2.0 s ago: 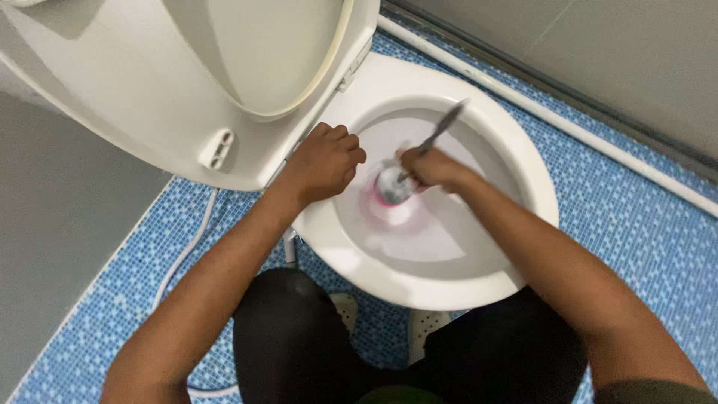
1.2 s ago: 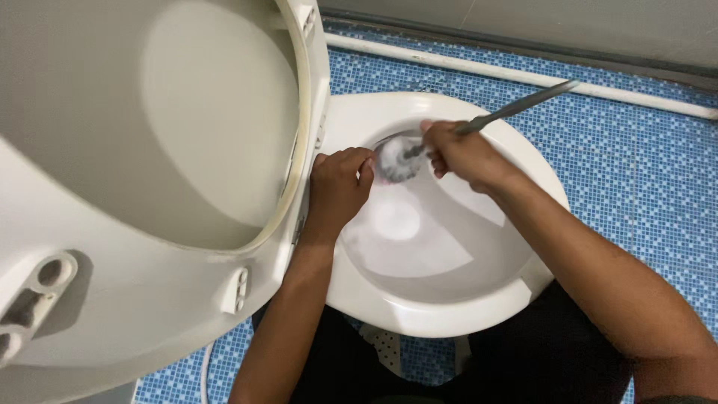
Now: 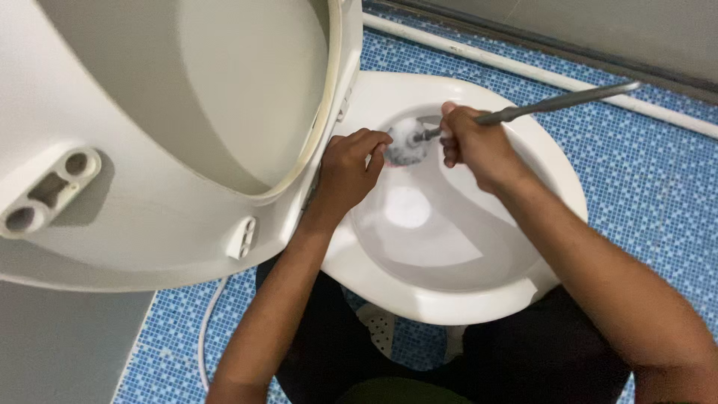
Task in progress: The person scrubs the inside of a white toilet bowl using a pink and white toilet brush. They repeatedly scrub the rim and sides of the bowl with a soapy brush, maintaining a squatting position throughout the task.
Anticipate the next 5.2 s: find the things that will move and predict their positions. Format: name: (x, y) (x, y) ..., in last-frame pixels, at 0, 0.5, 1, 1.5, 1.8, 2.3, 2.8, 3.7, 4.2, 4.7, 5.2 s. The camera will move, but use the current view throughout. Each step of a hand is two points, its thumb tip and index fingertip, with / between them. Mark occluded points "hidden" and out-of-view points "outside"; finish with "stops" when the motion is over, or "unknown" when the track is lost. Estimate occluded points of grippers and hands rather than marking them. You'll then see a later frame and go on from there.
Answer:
pink and white toilet brush with gray handle: (471, 122) (446, 150) (430, 185) (441, 173) (427, 192) (428, 209) (443, 209) (417, 217) (409, 221) (411, 232) (402, 217)
left hand: (383, 148)/(389, 141) (369, 209)/(380, 204) (358, 196)/(363, 182) (359, 202)/(364, 188) (359, 201)/(363, 191) (356, 205)/(360, 189) (359, 206)/(363, 192) (362, 207)/(365, 191) (362, 205)/(366, 190) (359, 206)/(364, 193) (357, 204)/(363, 196)
right hand: (438, 122)/(432, 147) (424, 144)/(429, 168) (405, 173)/(425, 193) (413, 168)/(424, 191) (405, 184)/(424, 205) (403, 208)/(421, 229) (411, 217)/(429, 236) (397, 231)/(411, 238) (393, 230)/(408, 231) (390, 236)/(404, 239) (383, 219)/(393, 226)

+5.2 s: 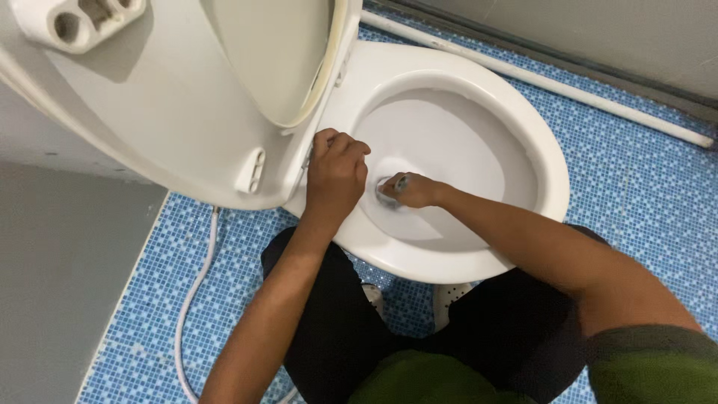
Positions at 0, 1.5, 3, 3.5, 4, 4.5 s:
pink and white toilet brush with gray handle: (394, 186) (436, 128) (457, 138) (480, 130) (462, 143) (454, 107)
left hand: (359, 156)/(367, 147) (402, 91)/(410, 83) (399, 91)/(406, 88) (397, 80)/(405, 77) (400, 83)/(405, 81) (392, 94)/(400, 90)
right hand: (377, 186)/(384, 196) (429, 113)/(426, 132) (459, 123)/(458, 141) (487, 123)/(475, 142) (449, 137)/(456, 143) (438, 99)/(437, 118)

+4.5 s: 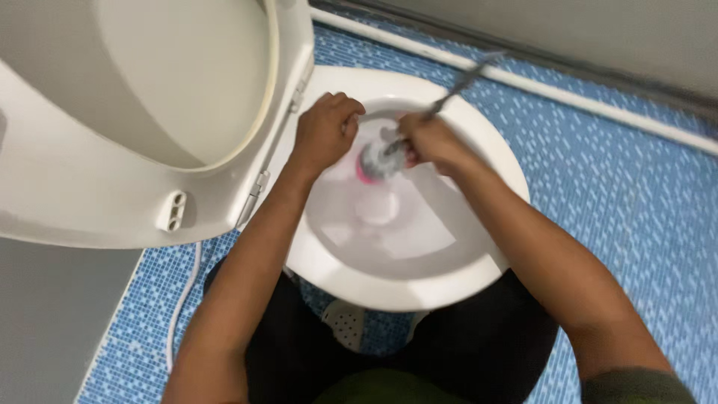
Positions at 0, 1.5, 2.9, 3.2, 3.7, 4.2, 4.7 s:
pink and white toilet brush with gray handle: (417, 126) (403, 155) (378, 174) (340, 205) (340, 194) (408, 201) (410, 199)
left hand: (353, 118)/(361, 113) (351, 123)/(359, 101) (351, 120)/(366, 111) (378, 144)/(381, 148) (346, 200)/(345, 200) (398, 199)/(419, 189) (410, 195)/(417, 190)
right hand: (405, 117)/(406, 136) (390, 153)/(394, 174) (366, 186)/(370, 192) (416, 191)/(397, 177) (485, 159)/(473, 152) (519, 150)/(507, 144) (513, 147)/(499, 143)

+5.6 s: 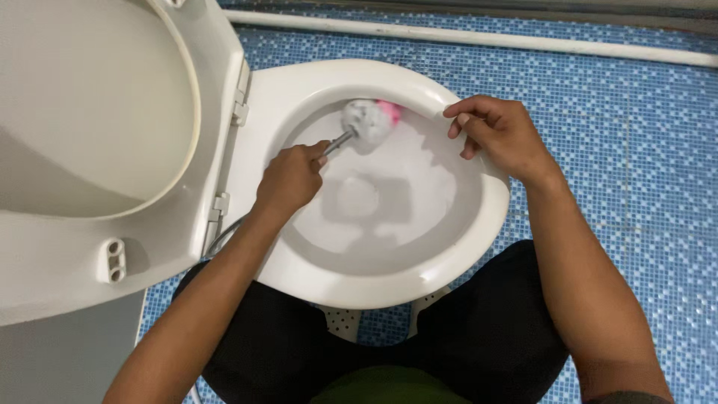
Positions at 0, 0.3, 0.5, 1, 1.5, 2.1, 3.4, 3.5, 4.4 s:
pink and white toilet brush with gray handle: (310, 165) (337, 169) (360, 181) (362, 185) (363, 193) (352, 223) (348, 209) (323, 233) (320, 243)
left hand: (319, 165)/(331, 144) (342, 176)/(364, 150) (366, 184)/(384, 168) (368, 184)/(383, 175) (368, 188)/(379, 177) (364, 228)/(389, 211) (362, 211)/(385, 206) (342, 237)/(362, 231) (345, 242)/(353, 242)
right hand: (465, 118)/(449, 119) (465, 116)/(450, 115) (464, 116)/(450, 116) (464, 120)/(447, 117) (461, 121)/(446, 120) (475, 131)/(457, 131) (469, 162)/(457, 159) (472, 159)/(459, 157) (468, 146)/(456, 148)

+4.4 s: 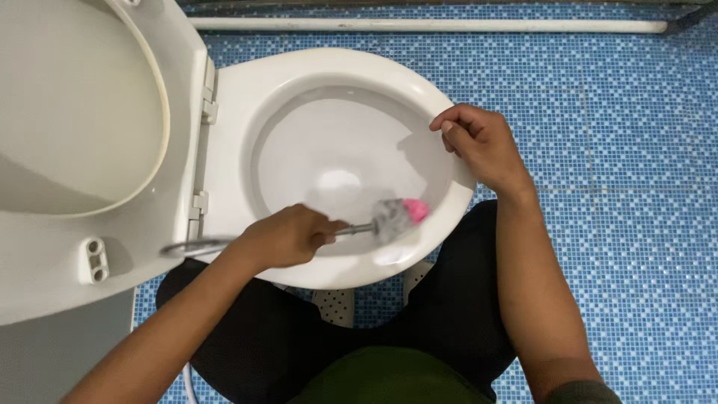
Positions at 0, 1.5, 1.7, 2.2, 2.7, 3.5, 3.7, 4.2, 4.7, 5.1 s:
pink and white toilet brush with gray handle: (307, 236) (300, 162) (349, 181) (320, 169) (305, 164) (358, 193) (316, 166) (338, 231) (315, 237) (322, 221)
left hand: (332, 233)/(341, 232) (315, 156)/(320, 144) (362, 177)/(373, 166) (336, 163)/(346, 155) (317, 158)/(326, 141) (374, 182)/(383, 172) (328, 159)/(338, 147) (363, 231)/(368, 227) (340, 239)/(350, 233) (345, 227)/(350, 225)
right hand: (444, 126)/(433, 129) (454, 112)/(441, 116) (452, 109)/(439, 112) (452, 106)/(438, 109) (458, 103)/(445, 106) (464, 102)/(450, 104) (466, 103)/(452, 106) (464, 100)/(451, 102) (455, 105)/(441, 109) (459, 121)/(445, 123)

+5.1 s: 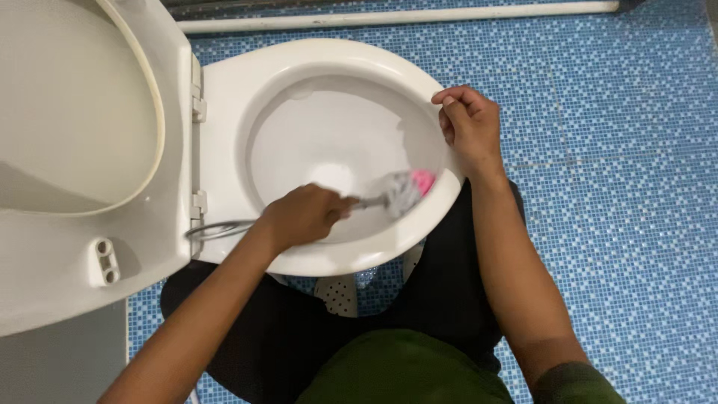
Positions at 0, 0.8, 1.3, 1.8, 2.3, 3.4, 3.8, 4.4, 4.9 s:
pink and white toilet brush with gray handle: (322, 211) (341, 191) (324, 211) (346, 171) (308, 158) (306, 156) (329, 162) (332, 221) (278, 164)
left hand: (345, 214)/(349, 212) (363, 197)/(361, 198) (351, 208)/(355, 210) (360, 164)/(368, 151) (318, 154)/(324, 137) (318, 146)/(332, 127) (340, 152)/(350, 137) (353, 221)/(363, 214) (290, 148)/(294, 136)

